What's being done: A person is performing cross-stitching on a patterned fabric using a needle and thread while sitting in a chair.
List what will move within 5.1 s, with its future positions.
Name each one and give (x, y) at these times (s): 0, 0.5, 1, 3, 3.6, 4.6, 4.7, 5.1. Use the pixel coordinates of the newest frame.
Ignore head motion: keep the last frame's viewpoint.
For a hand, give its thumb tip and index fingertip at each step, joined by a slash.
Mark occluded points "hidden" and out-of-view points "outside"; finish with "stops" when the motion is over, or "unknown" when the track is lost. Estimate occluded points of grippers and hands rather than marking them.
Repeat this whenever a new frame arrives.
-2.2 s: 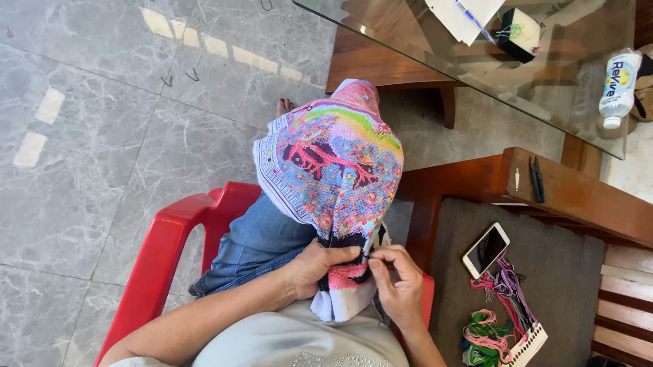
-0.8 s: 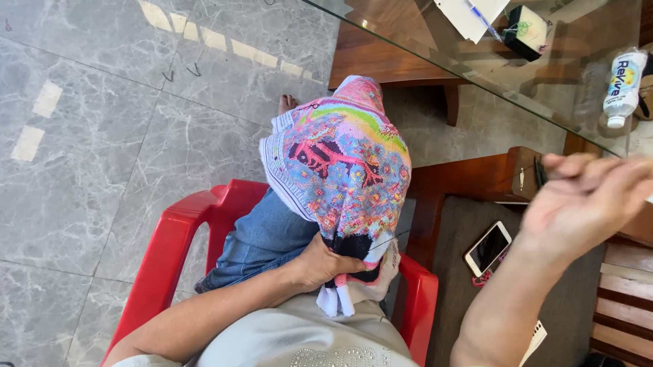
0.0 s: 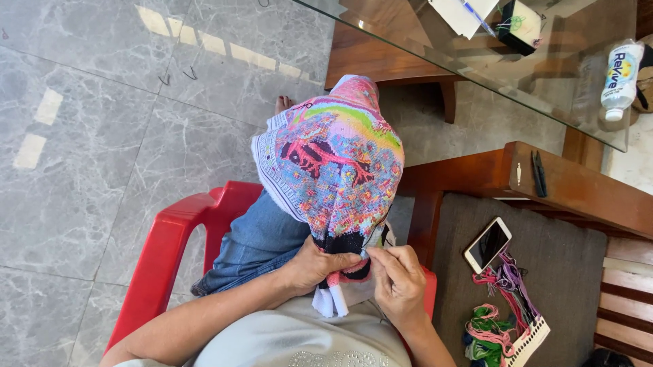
left hand: (361, 259)/(360, 244) (357, 249)/(361, 238) (354, 246)/(358, 235) (375, 266)/(374, 247) (366, 266)/(366, 246) (358, 243)/(358, 234) stops

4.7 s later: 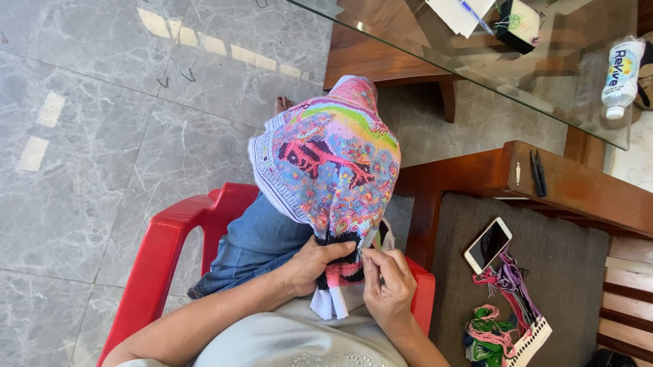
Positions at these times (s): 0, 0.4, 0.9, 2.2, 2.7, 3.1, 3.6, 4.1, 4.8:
left hand: (354, 244)/(355, 236) (354, 246)/(357, 236) (364, 262)/(363, 243) (355, 250)/(361, 234) stops

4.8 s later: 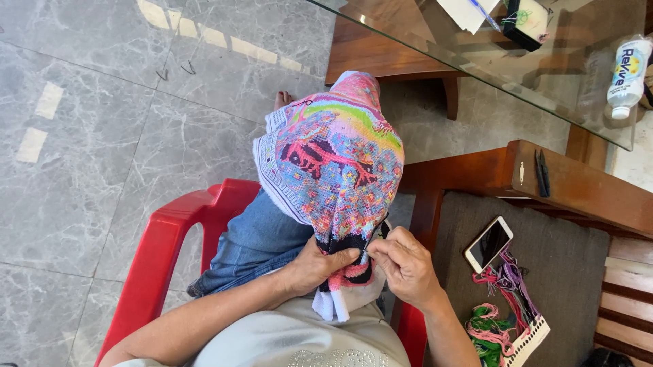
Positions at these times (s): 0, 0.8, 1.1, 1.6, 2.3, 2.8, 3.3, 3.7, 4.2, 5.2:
needle with black thread: (366, 251) (360, 252) (351, 292) (360, 274) (372, 250) (370, 249) (371, 250) (368, 246) (364, 244) (393, 203)
left hand: (358, 251)/(362, 237) (367, 265)/(362, 251) (365, 269)/(364, 256) (366, 263)/(365, 240) (363, 264)/(367, 247) (361, 261)/(365, 242) (360, 259)/(357, 248) (357, 242)/(359, 235) (356, 243)/(357, 234) (370, 269)/(370, 244)
right hand: (372, 250)/(370, 248) (368, 251)/(362, 251) (358, 334)/(352, 322) (388, 353)/(385, 350) (377, 257)/(377, 249) (379, 255)/(376, 249) (383, 256)/(375, 251) (373, 253)/(371, 249) (368, 249)/(367, 248) (403, 197)/(394, 208)

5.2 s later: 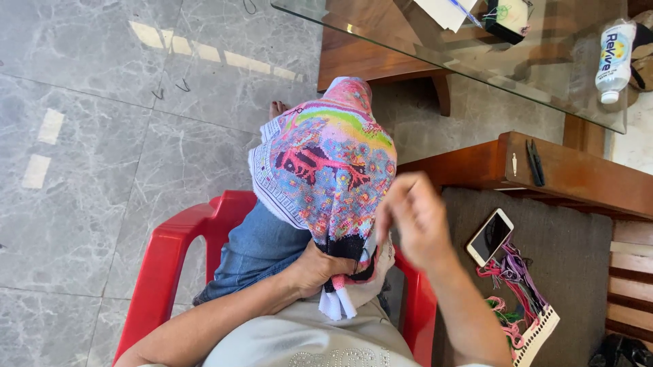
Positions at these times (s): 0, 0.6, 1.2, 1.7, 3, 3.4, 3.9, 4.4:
needle with black thread: (387, 203) (397, 231) (368, 245) (365, 244) (358, 248) (382, 340) (401, 288) (372, 251)
left hand: (370, 270)/(369, 245) (358, 253)/(359, 234) (356, 252)/(360, 231) (355, 247)/(358, 232) (366, 262)/(359, 244) (367, 265)/(362, 257) (364, 265)/(364, 253) (363, 265)/(364, 251)
right hand: (396, 196)/(388, 208) (411, 230)/(404, 230) (376, 251)/(372, 243) (371, 249)/(369, 243) (363, 248)/(360, 247) (392, 363)/(379, 350) (416, 308)/(407, 296) (380, 258)/(376, 249)

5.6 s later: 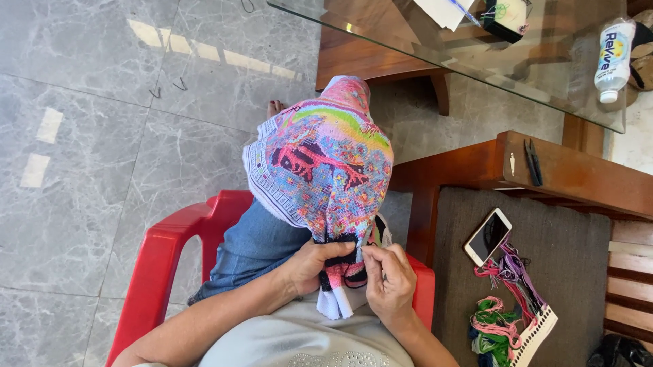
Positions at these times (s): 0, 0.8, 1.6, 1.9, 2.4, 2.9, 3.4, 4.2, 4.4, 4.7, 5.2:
needle with black thread: (362, 249) (357, 237) (436, 185) (364, 247) (362, 245) (359, 245) (366, 248) (374, 253) (376, 255) (379, 257) (366, 249)
left hand: (353, 247)/(356, 241) (357, 263)/(349, 256) (360, 265)/(357, 244) (353, 249)/(355, 235) (352, 249)/(353, 232) (351, 249)/(352, 233) (362, 257)/(364, 237) (367, 261)/(364, 240) (370, 262)/(368, 240) (360, 263)/(361, 247) (360, 264)/(358, 249)
right hand: (367, 255)/(365, 250) (358, 245)/(358, 240) (452, 191)/(454, 189) (373, 254)/(368, 245) (374, 251)/(366, 244) (367, 248)/(363, 243) (376, 248)/(373, 250) unknown

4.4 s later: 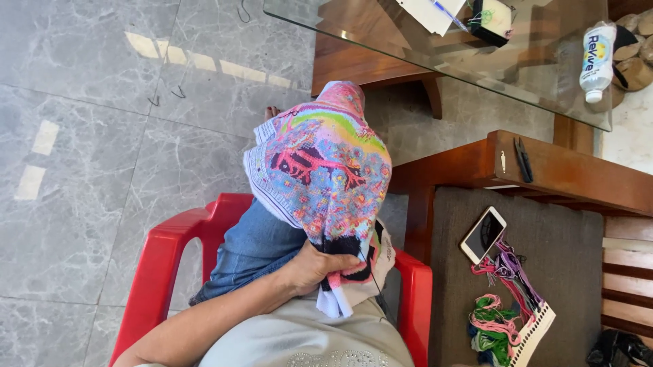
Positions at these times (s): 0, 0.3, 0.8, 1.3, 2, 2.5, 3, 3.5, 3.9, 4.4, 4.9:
colorful patterned cross-stitch fabric: (324, 186) (323, 186) (323, 186) (322, 185) (321, 184) (323, 188) (322, 187) (321, 192) (324, 192) (330, 197) (349, 217)
needle with black thread: (373, 254) (377, 256) (364, 250) (361, 248) (357, 247) (355, 240) (402, 174) (492, 150) (507, 186) (532, 216) (452, 234)
left hand: (367, 262)/(365, 240) (358, 263)/(359, 248) (358, 265)/(356, 250) (351, 247)/(350, 237) (352, 251)/(355, 238) (360, 263)/(356, 244) (362, 270)/(360, 248) (353, 259)/(351, 239) (346, 249)/(340, 223) (319, 256)/(300, 260) (452, 256)/(458, 243)
right hand: (464, 354)/(446, 343) (383, 263)/(378, 257) (375, 257)/(368, 247) (368, 254)/(366, 247) (362, 252)/(364, 246) (358, 248)/(359, 244) (413, 163)/(408, 174) (513, 138)/(514, 141) (538, 171)/(539, 176) (529, 209)/(533, 214) (461, 237)/(460, 234)

